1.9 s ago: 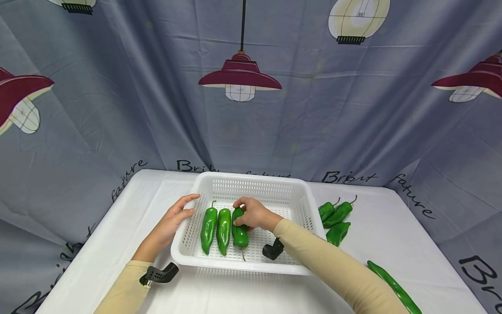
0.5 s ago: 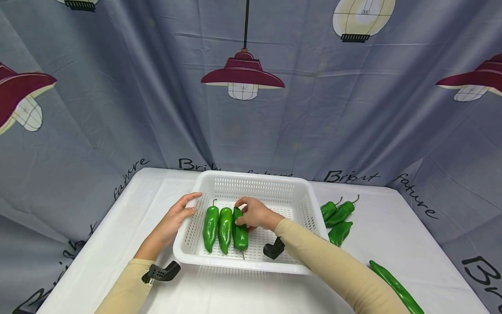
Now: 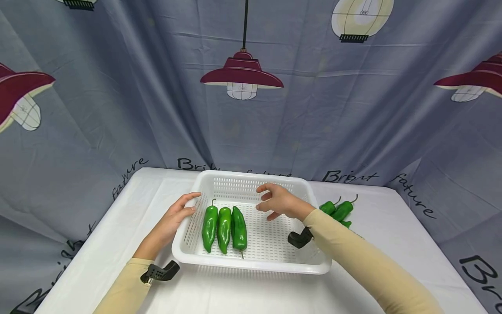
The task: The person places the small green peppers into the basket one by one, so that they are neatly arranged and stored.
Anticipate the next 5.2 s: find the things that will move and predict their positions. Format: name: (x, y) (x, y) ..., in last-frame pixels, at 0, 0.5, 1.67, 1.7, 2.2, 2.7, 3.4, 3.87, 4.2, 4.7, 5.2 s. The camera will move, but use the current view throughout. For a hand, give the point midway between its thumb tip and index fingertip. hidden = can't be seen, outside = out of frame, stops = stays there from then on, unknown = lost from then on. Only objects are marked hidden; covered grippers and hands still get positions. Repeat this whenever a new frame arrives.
small green pepper: (395, 289) (395, 289) (395, 289) (395, 289) (395, 289) (393, 291) (388, 290) (375, 276) (368, 264) (353, 233) (332, 217)
right hand: (261, 201) (309, 189) (392, 258) (392, 260) unknown

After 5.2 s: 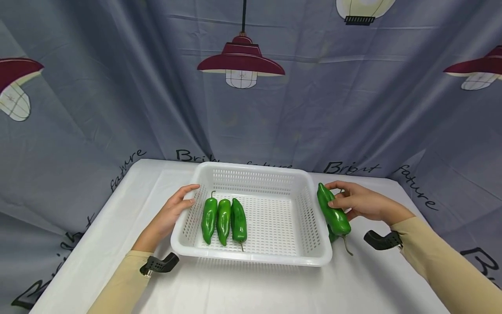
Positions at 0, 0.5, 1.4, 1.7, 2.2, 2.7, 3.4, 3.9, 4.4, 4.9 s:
small green pepper: (333, 210) (315, 204) (271, 210) (265, 210) (258, 216) (253, 220) stops
right hand: (330, 197) (311, 192) (269, 200) (264, 200) (258, 206) (255, 209) (255, 209) (255, 207) (260, 207) (256, 210)

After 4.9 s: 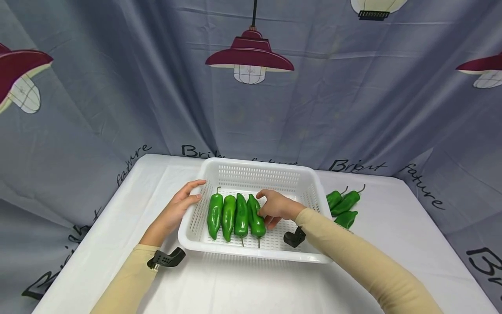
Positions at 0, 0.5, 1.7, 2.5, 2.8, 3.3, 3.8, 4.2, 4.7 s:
small green pepper: (346, 221) (346, 221) (346, 221) (348, 228) (348, 229) (355, 232) stops
right hand: (262, 207) (270, 197) (362, 194) (357, 214) (358, 216) (358, 216) (362, 219) (366, 219) (361, 219)

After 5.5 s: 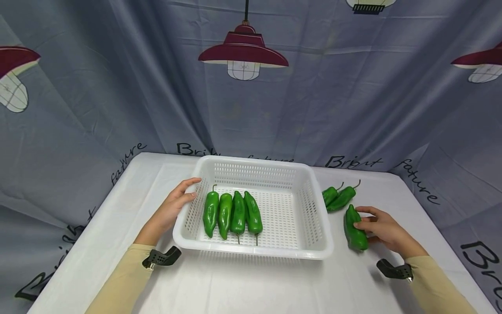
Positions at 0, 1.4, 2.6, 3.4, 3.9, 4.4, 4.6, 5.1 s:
small green pepper: (355, 229) (309, 194) (268, 202) (267, 208) (265, 213) stops
right hand: (361, 217) (311, 181) (271, 193) (269, 199) (268, 202) (268, 202) (268, 201) (280, 184)

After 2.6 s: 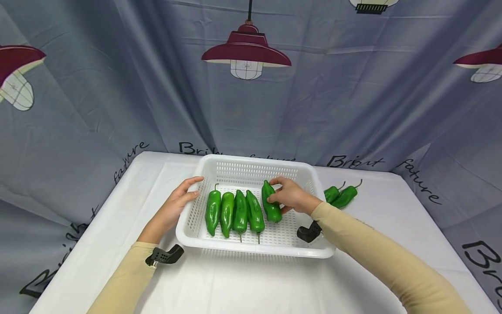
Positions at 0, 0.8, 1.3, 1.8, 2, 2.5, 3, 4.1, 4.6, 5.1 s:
small green pepper: (271, 201) (269, 207) (267, 212) stops
right hand: (273, 192) (271, 198) (270, 202) (270, 201) (270, 200) (282, 183) (320, 167) (374, 192) (364, 196) (355, 190)

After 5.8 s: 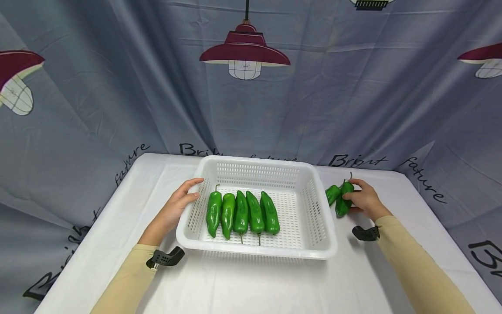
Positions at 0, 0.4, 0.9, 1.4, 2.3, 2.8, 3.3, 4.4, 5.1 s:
small green pepper: (344, 200) (346, 206) (351, 216) (350, 221) (347, 205) (333, 195) (308, 193) (282, 205) (280, 213)
right hand: (354, 189) (356, 196) (360, 205) (359, 209) (353, 191) (336, 179) (310, 180) (284, 193) (285, 201)

